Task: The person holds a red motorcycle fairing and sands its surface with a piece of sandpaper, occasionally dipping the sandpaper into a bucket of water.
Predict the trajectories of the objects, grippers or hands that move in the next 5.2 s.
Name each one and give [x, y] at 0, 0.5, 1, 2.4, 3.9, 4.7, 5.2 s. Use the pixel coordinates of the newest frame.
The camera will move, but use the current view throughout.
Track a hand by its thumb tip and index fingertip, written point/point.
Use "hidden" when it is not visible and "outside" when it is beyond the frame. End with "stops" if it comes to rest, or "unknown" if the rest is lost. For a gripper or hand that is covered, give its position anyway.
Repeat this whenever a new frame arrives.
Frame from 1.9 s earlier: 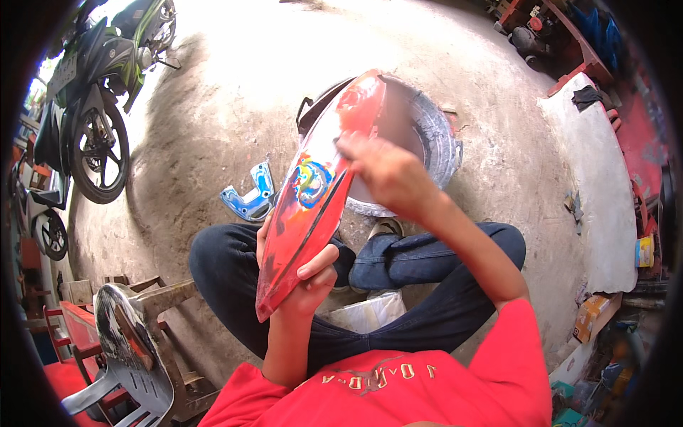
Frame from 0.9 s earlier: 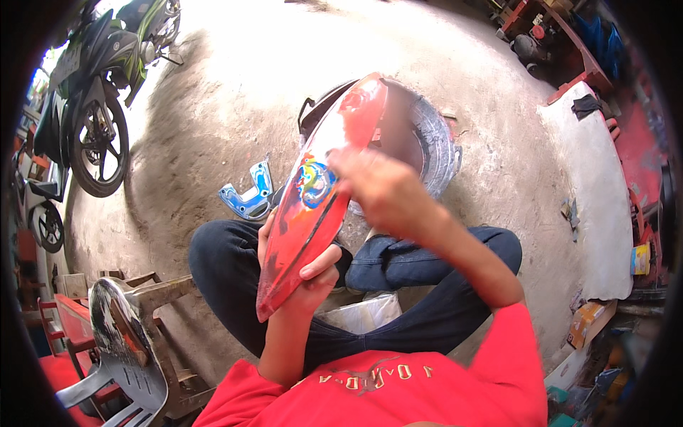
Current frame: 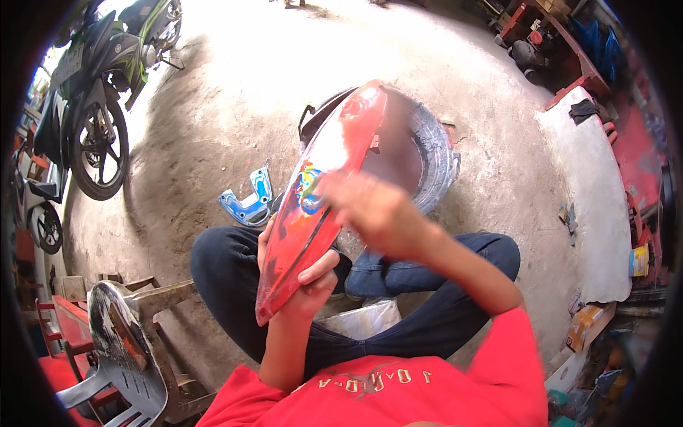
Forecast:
small gray sandpaper piece: [319, 187] [354, 151] [310, 215] [321, 202] [323, 188] [319, 192] [307, 224]
left hand: [270, 222]/[309, 211] [267, 223]/[304, 211] [265, 222]/[305, 209] [264, 221]/[306, 204] [258, 224]/[299, 199] [273, 220]/[312, 196] [269, 221]/[305, 196]
right hand: [344, 204]/[332, 179] [352, 193]/[346, 169] [342, 223]/[328, 202] [342, 224]/[329, 202] [340, 222]/[327, 195] [335, 217]/[324, 193] [334, 225]/[322, 203]

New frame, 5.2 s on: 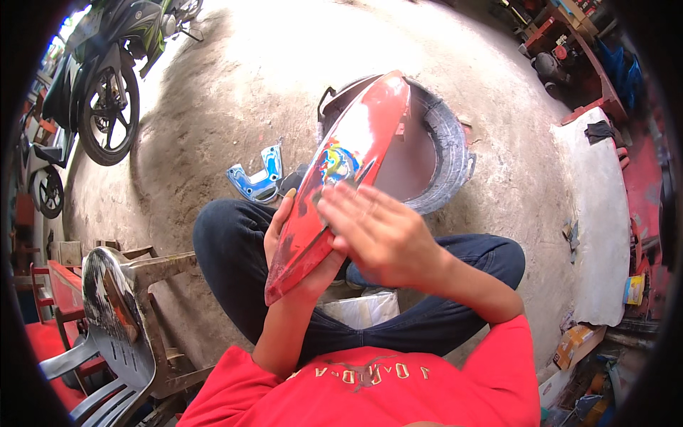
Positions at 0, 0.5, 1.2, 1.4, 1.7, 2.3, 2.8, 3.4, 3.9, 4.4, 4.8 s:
small gray sandpaper piece: [323, 203] [366, 146] [325, 212] [378, 145] [369, 141] [360, 137] [321, 192] [336, 177] [349, 166] [359, 161] [387, 133]
left hand: [283, 196]/[324, 174] [284, 196]/[325, 177] [284, 196]/[324, 178] [281, 198]/[322, 178] [285, 197]/[325, 179] [286, 197]/[324, 180] [288, 199]/[313, 177] [292, 199]/[319, 178] [277, 199]/[322, 178] [263, 201]/[313, 176] [265, 199]/[308, 175]
right hand: [351, 208]/[342, 183] [364, 189]/[360, 165] [355, 212]/[345, 185] [375, 178]/[371, 153] [369, 180]/[363, 158] [364, 170]/[353, 148] [346, 200]/[333, 179] [334, 217]/[318, 195] [359, 203]/[348, 174] [365, 199]/[357, 170] [402, 151]/[392, 134]

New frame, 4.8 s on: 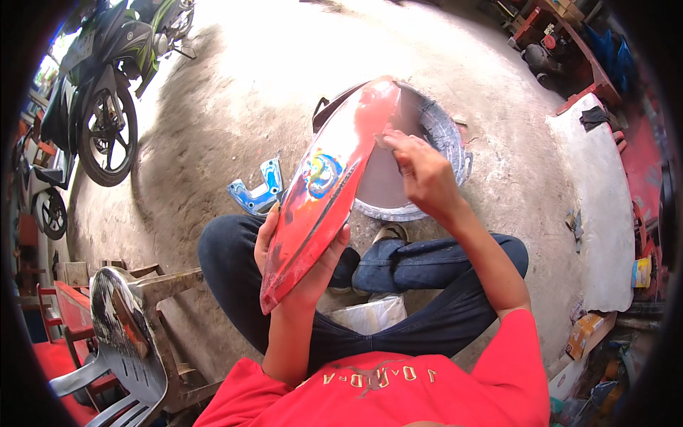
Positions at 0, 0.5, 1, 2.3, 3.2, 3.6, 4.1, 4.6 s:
small gray sandpaper piece: [381, 140] [376, 171] [374, 185] [335, 194] [341, 189] [352, 150] [317, 204] [356, 146]
left hand: [265, 213]/[306, 187] [260, 212]/[311, 184] [247, 213]/[314, 178] [273, 215]/[315, 187] [280, 219]/[319, 191] [280, 212]/[321, 186] stops
right hand: [397, 157]/[386, 141] [400, 168]/[401, 176] [372, 180]/[376, 183] [362, 204]/[349, 178] [359, 203]/[345, 180] [363, 180]/[353, 156] [348, 206]/[332, 184] [362, 175]/[354, 151]

